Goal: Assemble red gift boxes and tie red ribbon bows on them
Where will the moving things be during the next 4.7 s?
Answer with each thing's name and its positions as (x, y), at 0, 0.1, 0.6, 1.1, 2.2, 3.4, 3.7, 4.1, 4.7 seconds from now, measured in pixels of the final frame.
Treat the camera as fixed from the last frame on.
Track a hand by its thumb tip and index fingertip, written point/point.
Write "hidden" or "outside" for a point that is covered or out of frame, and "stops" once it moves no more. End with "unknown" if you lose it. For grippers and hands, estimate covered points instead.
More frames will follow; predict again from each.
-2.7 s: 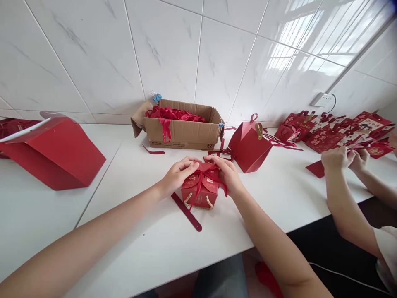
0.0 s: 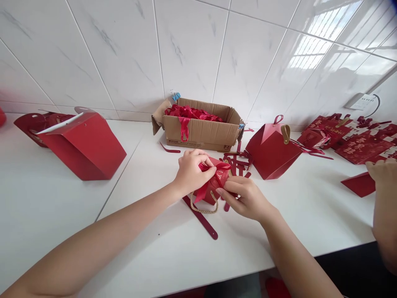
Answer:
small red gift box with ribbon bow and gold rope handles: (211, 181) (211, 182) (213, 182) (215, 184) (214, 185) (213, 185) (214, 186) (215, 186) (221, 190)
left hand: (215, 168)/(212, 172) (214, 168)/(212, 172) (215, 169)/(214, 173) (219, 172)/(217, 175) (218, 172)/(216, 175) (219, 175)/(217, 178) (220, 176)/(216, 179) (219, 177)/(217, 179) (210, 178)/(211, 176)
right hand: (220, 191)/(237, 202) (219, 193)/(235, 205) (242, 171)/(242, 175) (229, 174)/(227, 167) (230, 175)/(226, 170) (235, 172)/(228, 168) (235, 172)/(230, 166) (237, 171)/(234, 166) (238, 175)/(231, 163)

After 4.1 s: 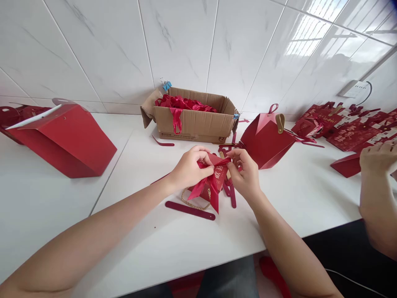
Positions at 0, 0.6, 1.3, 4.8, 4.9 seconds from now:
small red gift box with ribbon bow and gold rope handles: (209, 178) (217, 183) (212, 189) (301, 165) (301, 165)
left hand: (213, 169)/(211, 171) (204, 171)/(205, 168) (206, 160)/(208, 159) (137, 134)/(121, 113) (96, 134)/(46, 100)
right hand: (231, 162)/(228, 157) (231, 166)/(224, 155) (219, 173)/(217, 173) outside outside

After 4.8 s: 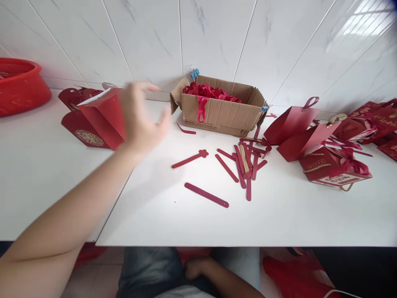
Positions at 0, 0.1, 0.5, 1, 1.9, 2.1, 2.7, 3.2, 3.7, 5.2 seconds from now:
plain red tapered gift box: (109, 116) (109, 116) (126, 120) (216, 164) (213, 175) (214, 174) (214, 177) (171, 142) (176, 148) (189, 160)
left hand: (167, 117)/(157, 95) (134, 114)/(101, 81) (127, 121)/(92, 90) (202, 159)/(185, 122) (203, 158)/(202, 160) (206, 163)/(202, 141) (206, 164)/(203, 157) (155, 132)/(144, 126) (164, 138)/(154, 132) (181, 149)/(174, 142)
right hand: (181, 276)/(188, 276) (184, 273)/(185, 277) (247, 245)/(229, 241) (226, 158)/(225, 145) (227, 161)/(226, 160) (228, 159)/(227, 160) (230, 165)/(224, 161) (254, 149)/(247, 147) (238, 156)/(239, 156) (241, 148)/(243, 146)

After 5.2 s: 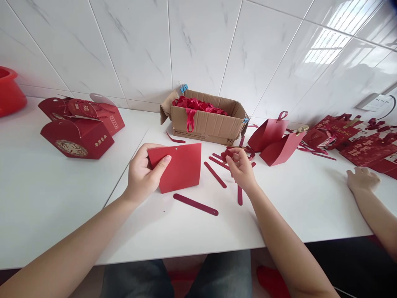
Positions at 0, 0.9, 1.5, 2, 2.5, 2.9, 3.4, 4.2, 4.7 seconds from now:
plain red tapered gift box: (178, 167) (203, 176) (203, 178) (200, 183) (192, 178) (188, 179) (188, 180) (194, 187) (188, 187)
dark red strap handle: (230, 156) (204, 193) (210, 190) (206, 198) (205, 185) (206, 191) (212, 190) (218, 183) (212, 195)
left hand: (171, 157)/(164, 151) (194, 189)/(201, 183) (195, 191)/(204, 188) (201, 202)/(199, 196) (190, 187)/(188, 186) (189, 186)/(185, 185) (187, 186)/(182, 186) (196, 204)/(190, 205) (196, 202)/(190, 205)
right hand: (227, 156)/(228, 153) (213, 194)/(206, 200) (213, 191)/(215, 188) (209, 195)/(217, 191) (214, 188)/(219, 176) (233, 187)/(230, 185) (224, 190)/(222, 190) (222, 173)/(226, 169) (208, 187)/(205, 182)

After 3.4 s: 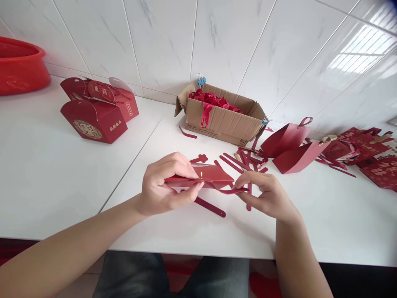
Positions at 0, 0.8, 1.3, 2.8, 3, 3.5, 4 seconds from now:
plain red tapered gift box: (205, 176) (209, 185) (203, 183) (199, 181) (199, 181) (201, 183) (204, 189)
dark red strap handle: (227, 190) (239, 185) (230, 196) (227, 204) (227, 199) (227, 189) (228, 192)
left hand: (202, 183)/(199, 183) (210, 203)/(205, 204) (211, 201)/(205, 203) (210, 199)/(206, 196) (208, 198)/(203, 190) (210, 198)/(207, 197) (206, 191)/(206, 188)
right hand: (237, 192)/(236, 192) (246, 174)/(252, 170) (225, 187)/(223, 181) (218, 199)/(206, 196) (220, 194)/(207, 192) (219, 184)/(209, 179) (219, 187)/(212, 179)

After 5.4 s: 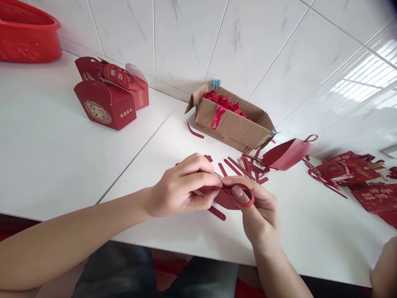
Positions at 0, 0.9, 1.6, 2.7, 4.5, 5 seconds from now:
plain red tapered gift box: (222, 194) (216, 191) (219, 188) (237, 189) (316, 172) (317, 178)
dark red strap handle: (241, 196) (227, 209) (235, 213) (282, 170) (346, 165) (343, 166)
left hand: (217, 188)/(224, 191) (214, 191)/(219, 189) (213, 195)/(223, 196) (221, 184)/(223, 157) (209, 170)/(211, 151) (188, 141)/(181, 116)
right hand: (234, 192)/(225, 183) (225, 205)/(225, 191) (227, 203)/(227, 197) (255, 169)/(252, 169) (325, 160)/(330, 166) unknown

